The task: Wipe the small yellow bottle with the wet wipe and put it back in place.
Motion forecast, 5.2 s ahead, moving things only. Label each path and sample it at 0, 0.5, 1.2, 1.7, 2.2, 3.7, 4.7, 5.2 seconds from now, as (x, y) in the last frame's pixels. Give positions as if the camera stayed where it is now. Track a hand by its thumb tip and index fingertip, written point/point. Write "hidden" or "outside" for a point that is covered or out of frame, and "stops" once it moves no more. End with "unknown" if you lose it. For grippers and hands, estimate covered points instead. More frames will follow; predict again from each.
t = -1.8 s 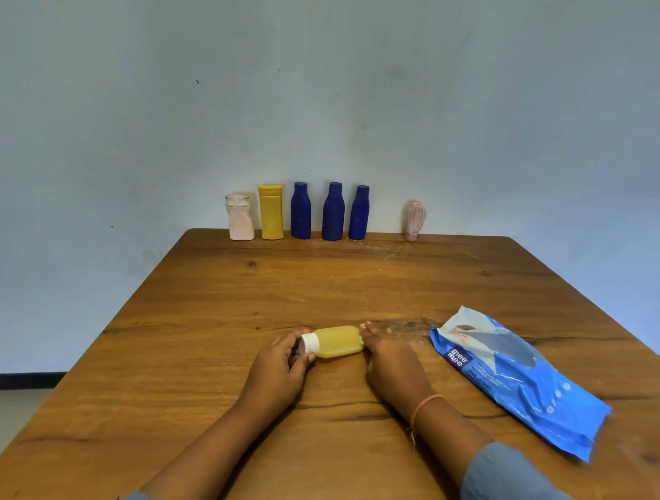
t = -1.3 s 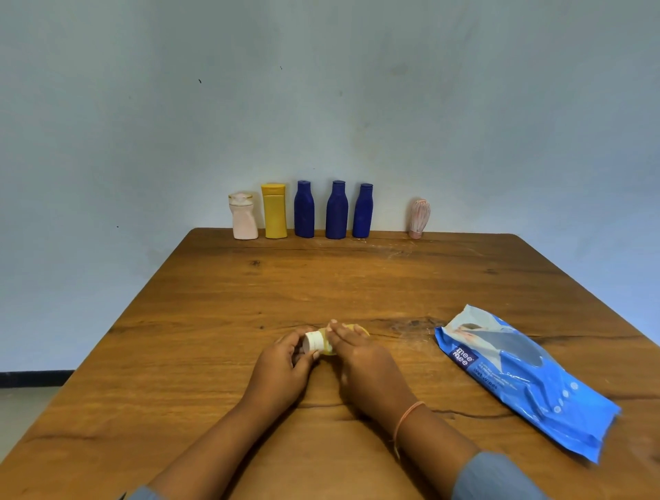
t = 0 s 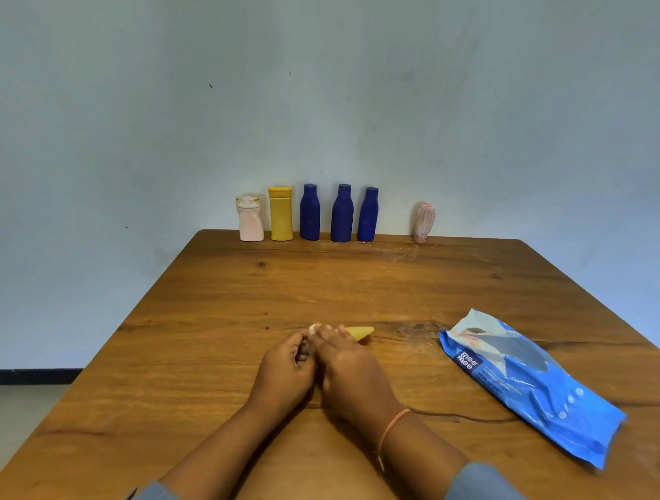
small yellow bottle with white cap: (349, 334) (334, 336) (344, 331) (336, 332) (333, 333) (331, 339) (325, 336) (328, 321)
pale green wet wipe: (313, 329) (360, 318) (325, 323) (324, 355) (336, 324) (338, 300) (332, 301) (336, 289)
left hand: (317, 349)/(323, 329) (320, 344)/(320, 330) (315, 331)/(318, 353) (315, 322)/(316, 352) (322, 347)/(318, 323) (318, 311)/(320, 294) (308, 309)/(322, 298) (311, 310)/(332, 303)
right hand: (323, 362)/(311, 323) (368, 329)/(359, 297) (328, 349)/(317, 309) (332, 364)/(326, 322) (350, 332)/(335, 301) (351, 304)/(342, 277) (348, 316)/(337, 284) (341, 306)/(336, 275)

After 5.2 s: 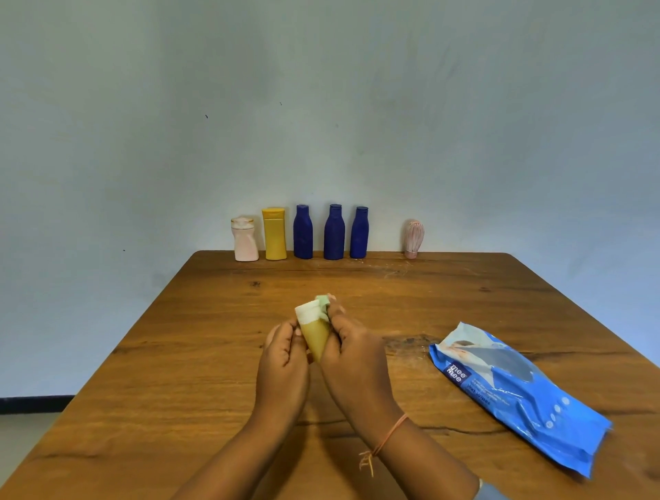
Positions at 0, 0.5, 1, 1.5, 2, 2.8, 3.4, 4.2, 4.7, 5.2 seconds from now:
small yellow bottle with white cap: (317, 337) (309, 336) (318, 349) (309, 340) (305, 346) (308, 342) (292, 327) (304, 343) (315, 327) (320, 330)
pale green wet wipe: (324, 305) (309, 314) (323, 312) (340, 307) (318, 316) (319, 312) (339, 325) (323, 317) (337, 294) (343, 295)
left hand: (301, 326)/(321, 319) (319, 329)/(307, 302) (312, 332)/(309, 304) (329, 350)/(321, 312) (320, 350)/(323, 317) (320, 345)/(322, 305) (309, 330)/(292, 297) (320, 357)/(315, 336) (328, 333)/(333, 326) (337, 345)/(325, 330)
right hand: (328, 322)/(324, 292) (320, 323)/(314, 284) (333, 326)/(325, 296) (352, 319)/(342, 298) (335, 333)/(320, 294) (338, 327)/(323, 287) (357, 332)/(336, 318) (326, 322)/(317, 311) (340, 319)/(346, 286) (350, 301)/(341, 280)

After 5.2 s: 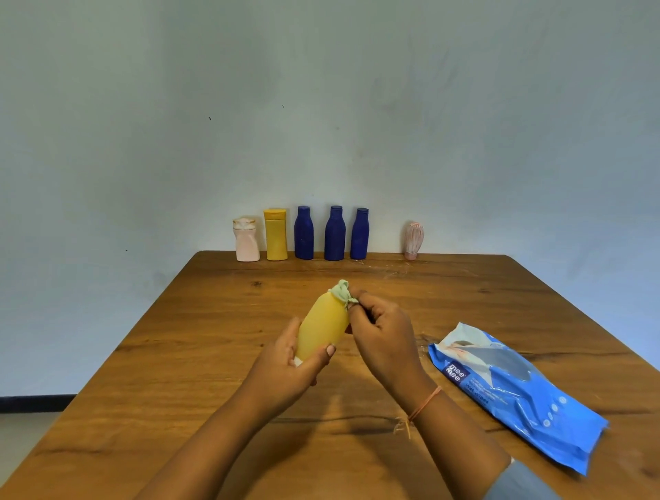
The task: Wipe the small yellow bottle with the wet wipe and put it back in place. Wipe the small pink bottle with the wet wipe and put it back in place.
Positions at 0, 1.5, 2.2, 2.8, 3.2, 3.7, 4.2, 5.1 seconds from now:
small yellow bottle with white cap: (321, 328) (322, 342) (325, 333) (308, 317) (315, 301) (351, 266) (383, 246) (387, 240)
pale green wet wipe: (343, 294) (317, 314) (332, 288) (337, 328) (392, 308) (441, 302) (435, 310) (434, 302)
left hand: (338, 342)/(326, 328) (341, 346)/(332, 322) (338, 346)/(323, 345) (308, 319)/(301, 316) (310, 304)/(296, 290) (355, 275)/(338, 265) (387, 256)/(373, 246) (385, 248)/(375, 242)
right hand: (350, 300)/(342, 279) (337, 314)/(312, 302) (347, 301)/(341, 292) (345, 329)/(333, 332) (402, 301)/(396, 296) (451, 306)/(441, 301) (447, 315)/(437, 321) (446, 305)/(437, 309)

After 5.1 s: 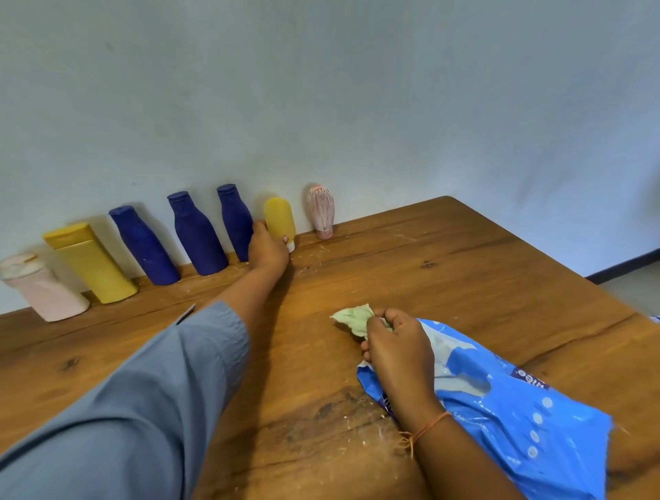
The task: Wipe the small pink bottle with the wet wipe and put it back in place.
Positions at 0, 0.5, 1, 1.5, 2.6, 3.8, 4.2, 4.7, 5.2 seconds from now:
small pink bottle: (321, 211) (321, 211) (321, 211) (323, 221) outside outside outside outside outside
pale green wet wipe: (356, 319) (355, 316) (358, 315) (357, 315) outside outside outside outside outside
left hand: (282, 235)/(266, 228) (280, 247)/(256, 231) (322, 207)/(314, 166) (317, 205)/(313, 176) outside outside outside outside outside
right hand: (374, 320)/(363, 328) (371, 316)/(358, 322) (375, 315)/(364, 319) (373, 315)/(362, 317) outside outside outside outside outside

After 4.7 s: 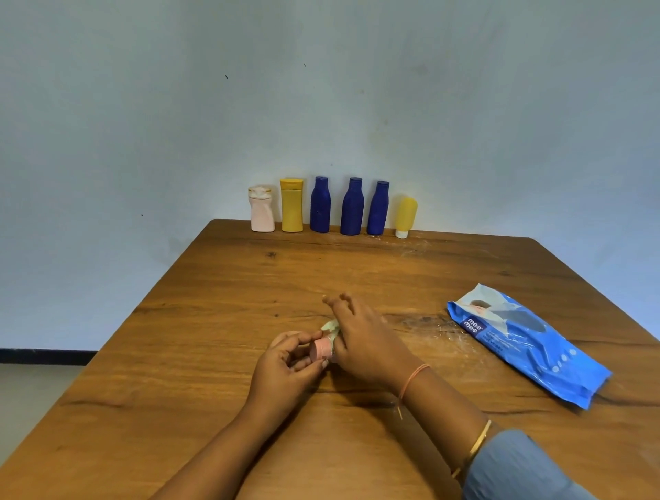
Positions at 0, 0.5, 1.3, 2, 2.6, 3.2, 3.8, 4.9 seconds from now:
small pink bottle: (328, 347) (329, 348) (338, 347) (338, 347) (343, 342) (338, 345) (345, 340) (337, 342)
pale green wet wipe: (330, 328) (331, 333) (351, 326) (349, 328) (340, 328) (345, 326) hidden (352, 323)
right hand: (329, 334)/(322, 294) (337, 341)/(332, 312) (363, 334)/(353, 302) (369, 347)/(356, 307) (336, 376)/(329, 341) (362, 326)/(344, 313) (330, 353)/(316, 313) (368, 345)/(353, 311)

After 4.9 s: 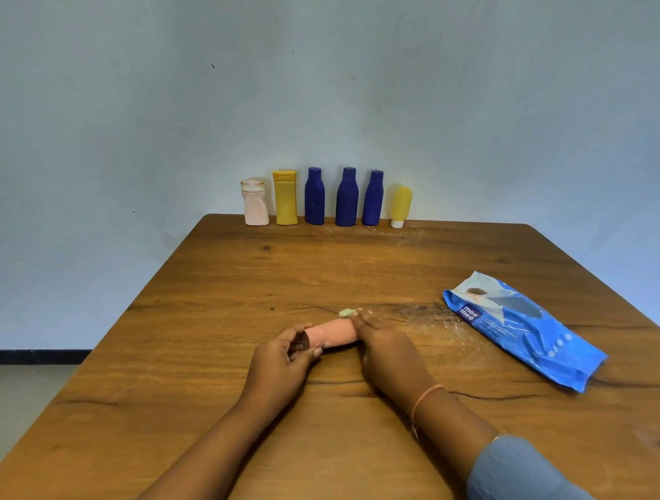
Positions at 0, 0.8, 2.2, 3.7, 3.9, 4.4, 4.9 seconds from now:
pale green wet wipe: (348, 313) (315, 323) hidden (347, 310) (369, 306) (354, 313) (345, 318)
left hand: (317, 348)/(313, 319) (312, 343)/(311, 322) (313, 349)/(317, 321) (322, 345)/(314, 322) (314, 335)/(307, 316) (309, 328)/(312, 323) (318, 347)/(310, 315)
right hand: (364, 335)/(349, 301) (335, 360)/(321, 329) (317, 341)/(306, 305) (366, 320)/(354, 300) (383, 302)/(366, 300) (363, 307)/(346, 302) (339, 323)/(344, 296)

